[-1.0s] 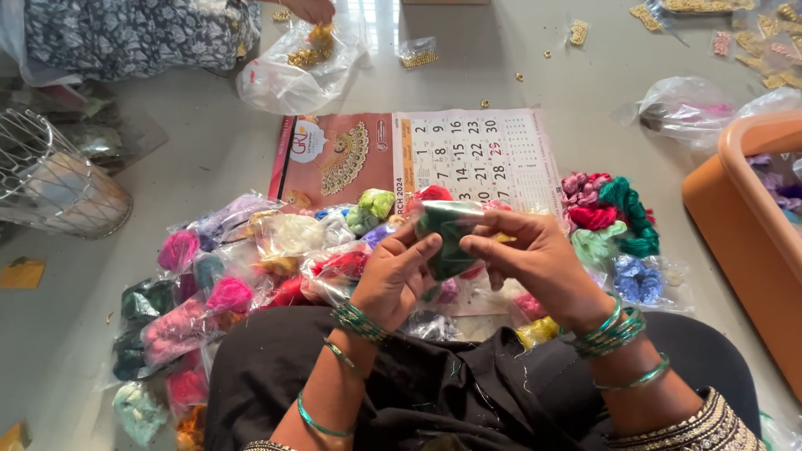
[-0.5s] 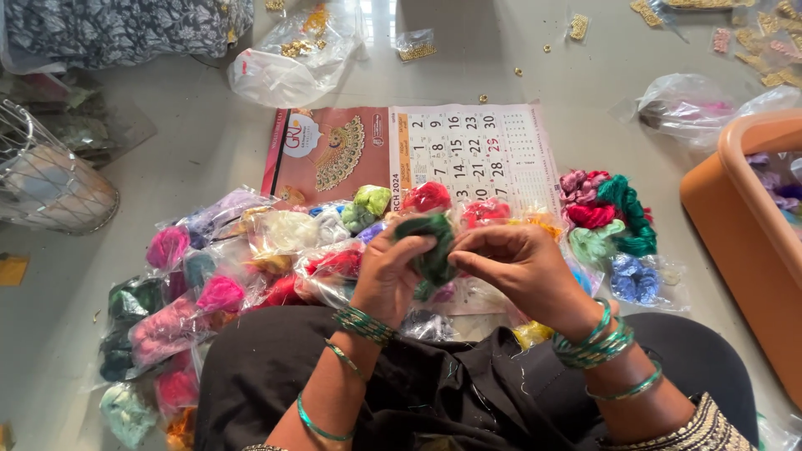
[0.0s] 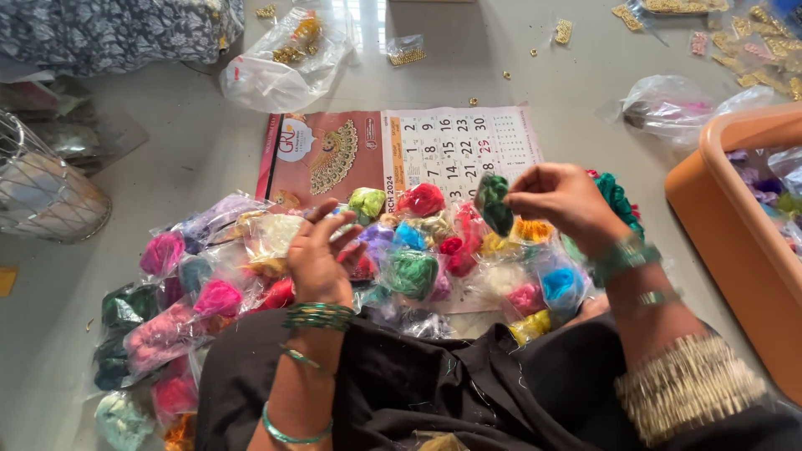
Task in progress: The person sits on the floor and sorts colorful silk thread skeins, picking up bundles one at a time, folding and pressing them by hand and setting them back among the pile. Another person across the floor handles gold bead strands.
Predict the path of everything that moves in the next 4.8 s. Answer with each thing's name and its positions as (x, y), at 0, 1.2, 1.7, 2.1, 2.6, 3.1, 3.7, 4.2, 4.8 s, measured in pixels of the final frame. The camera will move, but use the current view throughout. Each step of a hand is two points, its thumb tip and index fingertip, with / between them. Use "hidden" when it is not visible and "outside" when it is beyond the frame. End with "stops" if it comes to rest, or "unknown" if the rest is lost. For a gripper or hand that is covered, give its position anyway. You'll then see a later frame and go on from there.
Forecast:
dark green thread skein in a clear bag: (494, 203) (469, 192) stops
small empty clear plastic bag: hidden hidden hidden (473, 276) (450, 242) (437, 243) (425, 250) (417, 227) (427, 232)
left hand: (338, 217)/(332, 205) (339, 227)/(344, 216) (341, 231)/(346, 220) (382, 233)/(391, 225) (423, 243)/(425, 248) (420, 242)/(416, 248) (414, 243)/(416, 244) (408, 224)/(405, 206) (404, 224)/(417, 236)
right hand: (510, 201)/(511, 196) (459, 322)/(460, 312) (454, 294)/(458, 293) (497, 268)/(486, 275) (487, 217)/(468, 210) (457, 239)/(449, 212) (431, 261)/(429, 259) (432, 242)/(413, 219) (422, 271)/(400, 249)

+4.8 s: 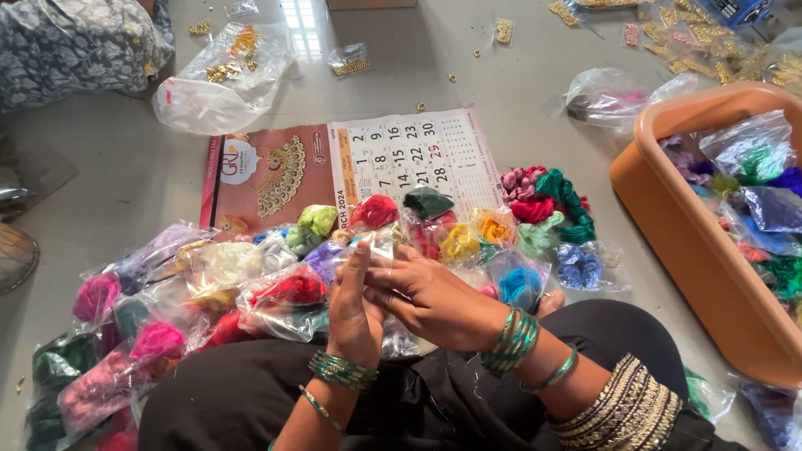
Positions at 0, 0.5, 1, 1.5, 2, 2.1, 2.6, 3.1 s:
small empty clear plastic bag: (377, 257) (332, 271) (334, 262) (354, 288) (365, 283) (361, 278) (370, 256) (371, 248)
teal green silk thread skein: (568, 204) (568, 204) (578, 178) (419, 243) (389, 260) (392, 256) (447, 255) (437, 289)
left hand: (354, 251)/(369, 260) (310, 242)/(327, 243) (340, 266)/(343, 244) (387, 279)/(377, 229) (414, 295)/(412, 301) (414, 294)/(415, 286) (351, 255)/(353, 250) (343, 249)/(340, 243)
right hand: (372, 300)/(350, 278) (569, 133)/(560, 134) (590, 171)/(591, 163) (447, 229)/(427, 226) (380, 265)/(369, 249) (386, 252)/(377, 235) (453, 228)/(428, 224) (397, 266)/(392, 242)

